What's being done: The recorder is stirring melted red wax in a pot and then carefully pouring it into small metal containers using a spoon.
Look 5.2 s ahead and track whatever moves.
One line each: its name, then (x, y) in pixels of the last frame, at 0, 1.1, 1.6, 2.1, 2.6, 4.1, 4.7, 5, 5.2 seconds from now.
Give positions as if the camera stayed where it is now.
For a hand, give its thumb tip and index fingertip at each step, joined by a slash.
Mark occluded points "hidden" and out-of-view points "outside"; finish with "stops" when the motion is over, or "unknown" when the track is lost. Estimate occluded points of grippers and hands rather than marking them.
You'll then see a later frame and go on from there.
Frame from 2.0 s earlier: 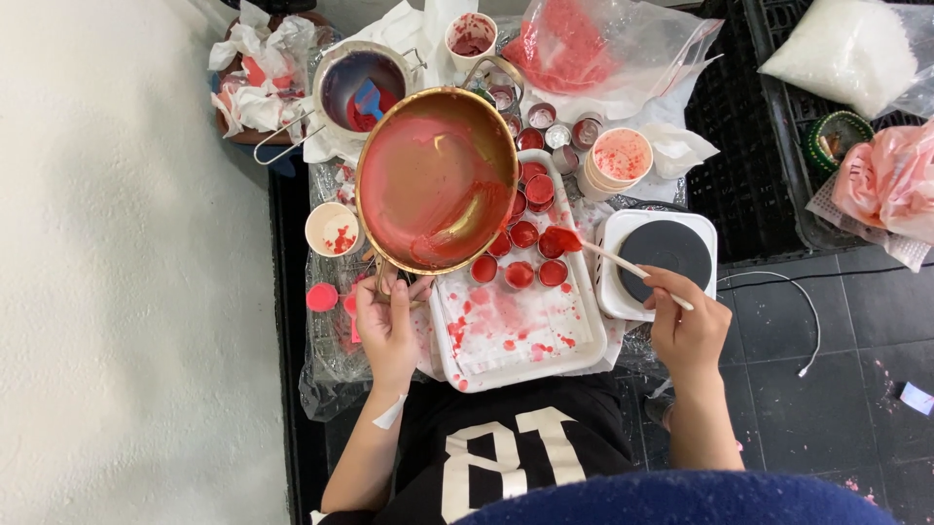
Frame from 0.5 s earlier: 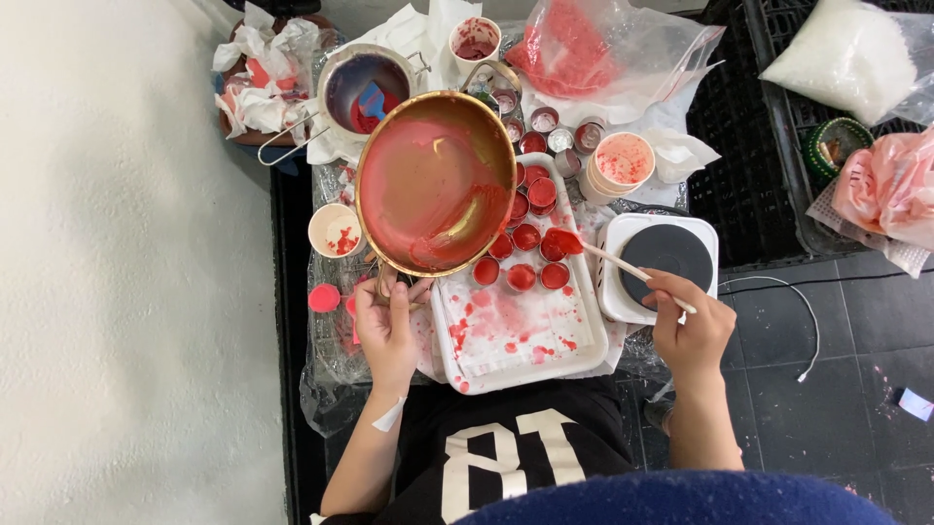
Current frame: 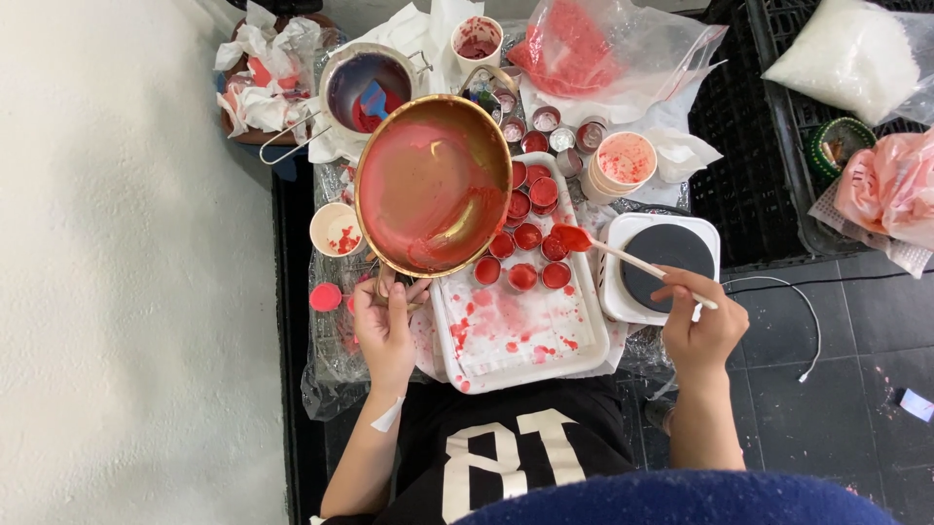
gold metal pot: (433, 185) (434, 186) (430, 190) (399, 202) (342, 201) (368, 197) (371, 183) (367, 180) (355, 178)
long white plastic spoon: (628, 258) (517, 242) (475, 270) (580, 228) (539, 252) (430, 236) (441, 240) (435, 237) (426, 230)
left hand: (398, 288)/(394, 291) (404, 297)/(400, 294) (407, 299)/(402, 296) (373, 310)/(373, 311) (337, 319)/(332, 319) (349, 309)/(350, 310) (355, 293)/(356, 297) (349, 290)/(352, 294) (343, 286)/(346, 290)
right hand: (678, 276)/(672, 276) (555, 277)/(554, 275) (545, 276)/(532, 277) (654, 244)/(632, 245) (595, 264)/(585, 258) (475, 265)/(484, 204) (432, 332)/(428, 295) (445, 322)/(456, 332) (488, 321)/(507, 337)

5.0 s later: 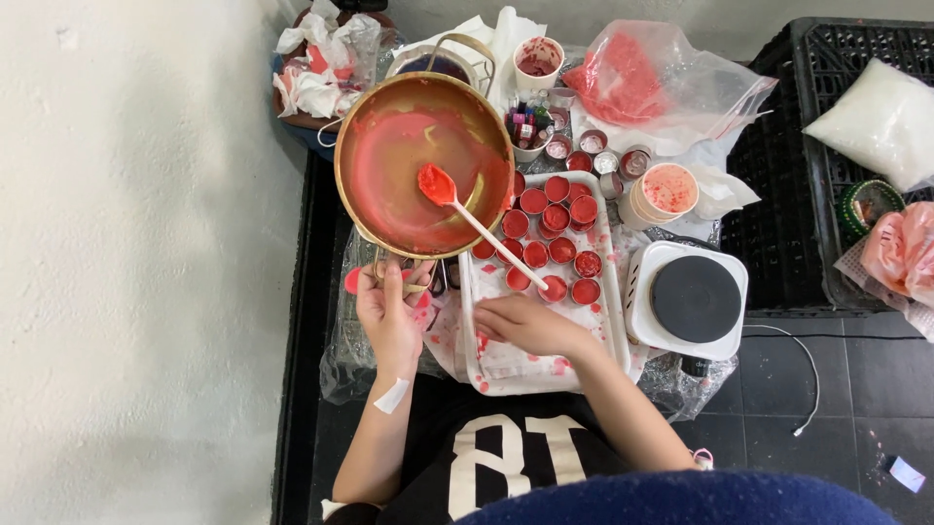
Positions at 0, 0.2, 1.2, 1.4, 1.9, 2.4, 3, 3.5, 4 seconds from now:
gold metal pot: (425, 165) (414, 161) (394, 168) (398, 170) (427, 176) (442, 182) (469, 196) (658, 275) (711, 297)
long white plastic spoon: (480, 229) (472, 221) (455, 226) (458, 229) (470, 237) (545, 218) (583, 231) (726, 298) (763, 322)
left hand: (391, 267)/(392, 271) (386, 263)/(387, 267) (370, 270)/(371, 274) (372, 273)/(373, 275) (394, 276)/(396, 277) (402, 281)/(402, 284) (413, 282)/(413, 284) (553, 294)/(549, 297) (610, 294)/(607, 297)
right hand: (476, 312)/(484, 324) (520, 317)/(535, 336) (644, 90)/(675, 24) (637, 110)/(673, 34) (500, 319)/(491, 274) (594, 263)/(581, 248) (656, 271)/(635, 259) (826, 347)/(793, 337) (862, 373)/(830, 361)

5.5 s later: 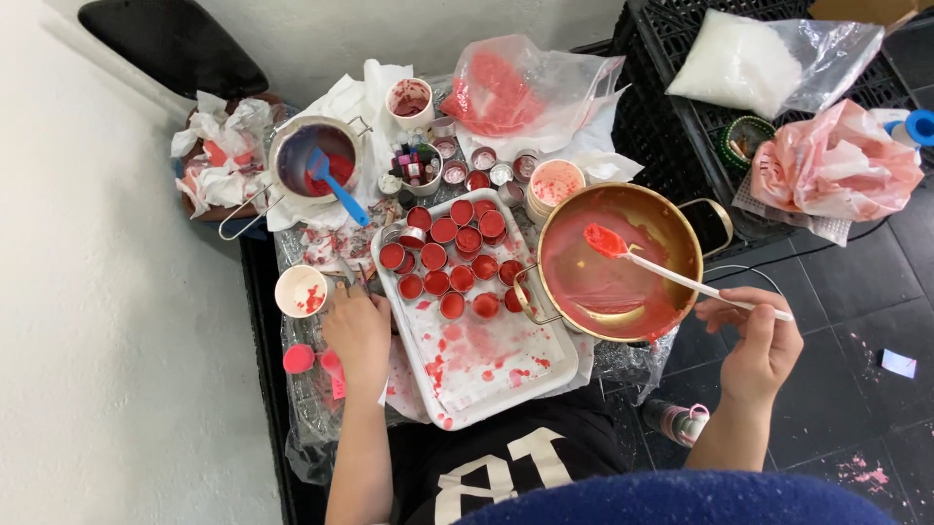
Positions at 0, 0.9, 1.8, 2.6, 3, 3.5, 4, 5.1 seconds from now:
long white plastic spoon: (680, 279) (687, 295) (693, 313) stops
thin metal scraper: hidden (582, 282) (588, 282) (619, 284) (610, 282) (601, 275) (592, 268) (608, 283)
left hand: (371, 297)/(359, 302) (541, 294)/(564, 281) (567, 299)/(577, 282) (606, 298)/(600, 296) (602, 293)/(591, 300) (608, 300)/(601, 301) (584, 279)/(574, 289) (600, 299)/(593, 298)
right hand: (767, 305)/(729, 299) (792, 315)/(748, 310) (782, 348)/(747, 333) (775, 365)/(744, 345) (771, 378)/(747, 354) (775, 365)/(747, 345) (772, 367)/(746, 347) (778, 363)/(750, 341)

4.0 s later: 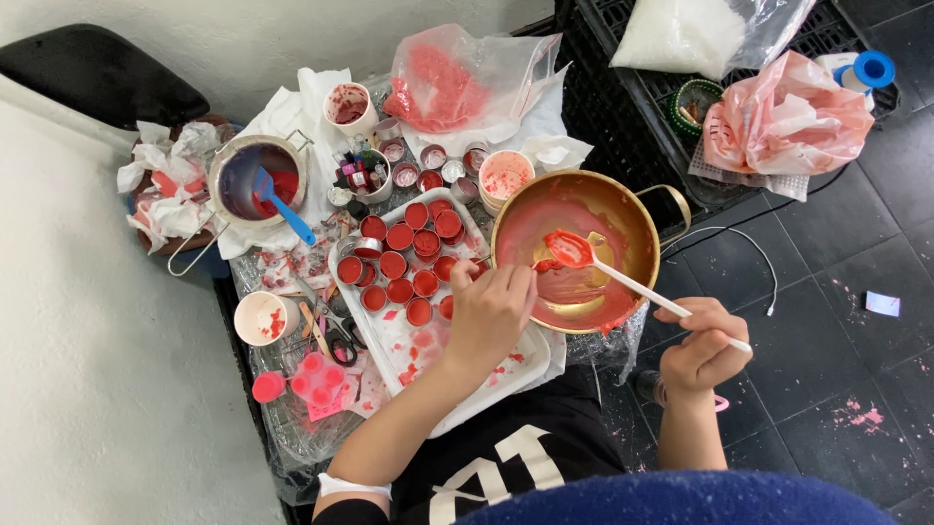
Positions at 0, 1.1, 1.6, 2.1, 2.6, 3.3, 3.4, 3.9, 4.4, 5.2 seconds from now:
long white plastic spoon: (642, 290) (648, 290) (656, 284) (664, 276) (620, 229) (601, 222) (604, 219) (605, 219) (596, 221) (599, 211)
thin metal scraper: (537, 262) (554, 276) (551, 279) (543, 283) (547, 276) (539, 278) (539, 278) (545, 260) (545, 264) (543, 281)
left hand: (531, 275)/(522, 287) (549, 293)/(542, 293) (530, 292)/(538, 283) (535, 292)/(533, 284) (532, 275)/(540, 264) (511, 280)/(521, 271) (513, 284)/(522, 275) (515, 269)/(527, 253) (517, 271)/(527, 258) (517, 279)/(524, 272)
right hand: (722, 337)/(698, 318) (729, 331)/(703, 311) (755, 300)/(716, 296) (764, 260)/(727, 274) (693, 136)/(665, 180) (649, 124)/(633, 175) (651, 122)/(636, 172) (648, 119)/(635, 169) (625, 121)/(617, 173) (633, 116)/(624, 164)

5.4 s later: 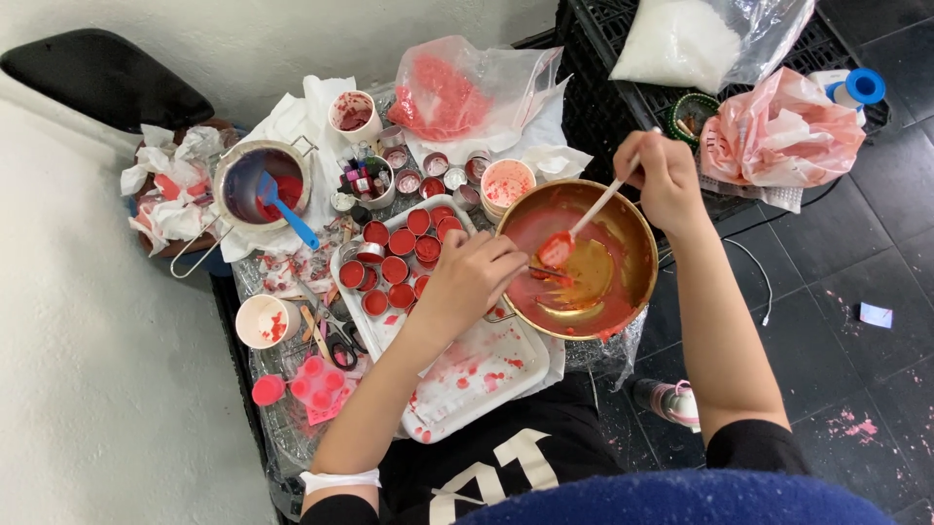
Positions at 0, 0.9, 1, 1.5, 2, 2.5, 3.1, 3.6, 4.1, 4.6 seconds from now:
long white plastic spoon: (601, 200) (654, 257) (665, 256) (650, 261) (651, 259) (649, 262) (648, 224) (604, 202) (597, 202) (606, 197)
thin metal scraper: (539, 270) (528, 247) (526, 247) (530, 246) (544, 261) (543, 248) (549, 259) (554, 259) (548, 268) (546, 273)
left hand: (519, 272)/(522, 261) (510, 256)/(508, 247) (508, 255)/(508, 246) (521, 256)/(517, 248) (531, 277)/(532, 259) (527, 268)/(531, 245) (518, 274)/(532, 254) (522, 276)/(537, 254) (511, 281)/(527, 264) (513, 289)/(529, 270)
right hand: (652, 133)/(626, 173) (692, 239)/(689, 237) (704, 239)/(701, 237) (673, 256)/(665, 252) (689, 256)/(671, 252) (689, 259)/(666, 263) (683, 198)/(673, 184) (614, 167)/(599, 177) (600, 170)/(589, 186) (615, 157)/(603, 171)

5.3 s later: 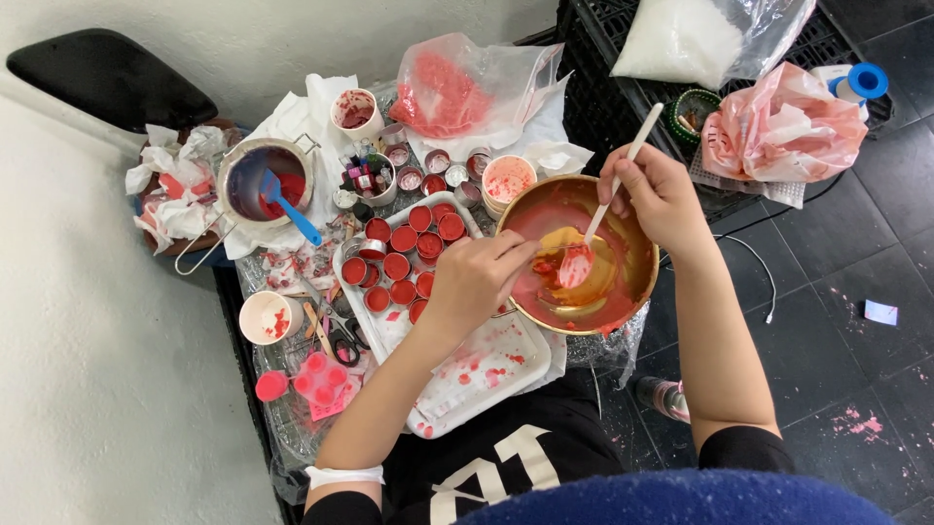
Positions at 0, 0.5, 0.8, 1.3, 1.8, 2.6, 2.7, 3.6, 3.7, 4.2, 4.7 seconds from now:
long white plastic spoon: (609, 197) (599, 201) (608, 198) (609, 198) (610, 198) (621, 205) (622, 205) (590, 199) (587, 199) (596, 196) (604, 190)
right hand: (620, 159)/(608, 173) (608, 167)/(596, 181) (621, 162)/(609, 175) (625, 160)/(611, 172) (622, 162)/(611, 169) (643, 176)/(628, 183) (646, 174)/(630, 180) (590, 167)/(581, 177) (586, 169)/(579, 181) (597, 163)/(587, 175) (613, 155)/(601, 170)

